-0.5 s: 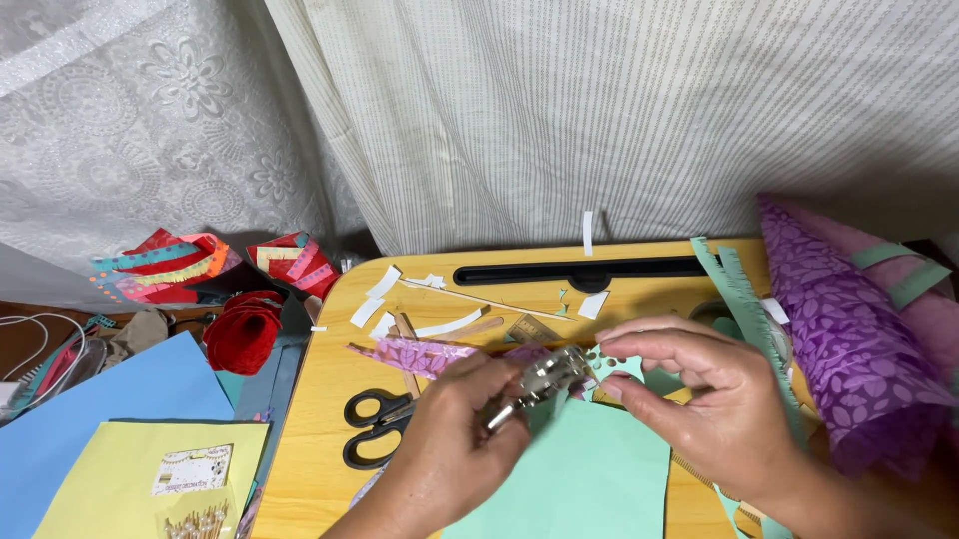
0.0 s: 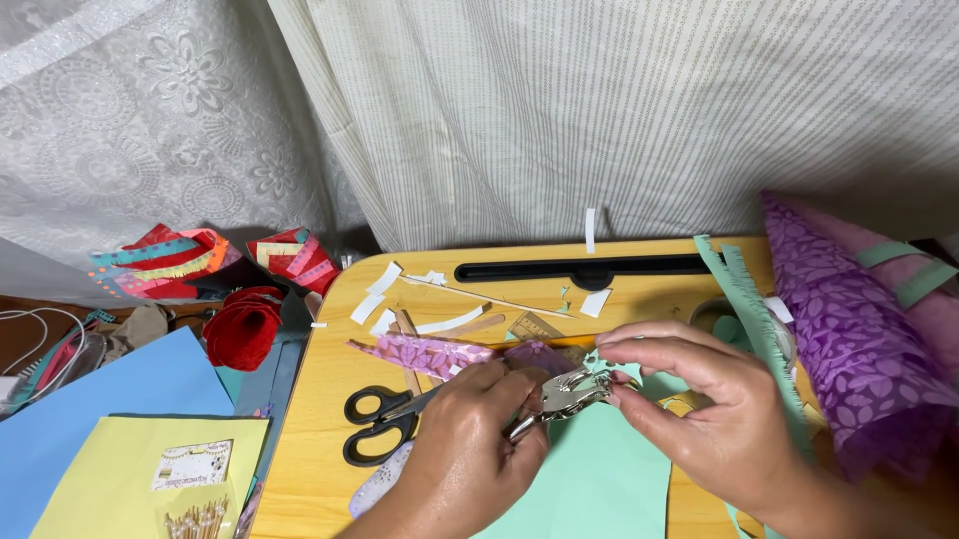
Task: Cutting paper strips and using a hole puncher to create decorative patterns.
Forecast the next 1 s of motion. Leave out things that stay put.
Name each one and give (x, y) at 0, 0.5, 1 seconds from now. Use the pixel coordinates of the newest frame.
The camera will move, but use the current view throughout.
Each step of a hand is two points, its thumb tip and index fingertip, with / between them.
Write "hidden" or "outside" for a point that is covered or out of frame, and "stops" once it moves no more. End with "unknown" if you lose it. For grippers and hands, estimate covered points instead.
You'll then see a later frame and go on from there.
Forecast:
left hand: (531, 427)/(546, 385) (528, 431)/(530, 407) (520, 436)/(525, 412)

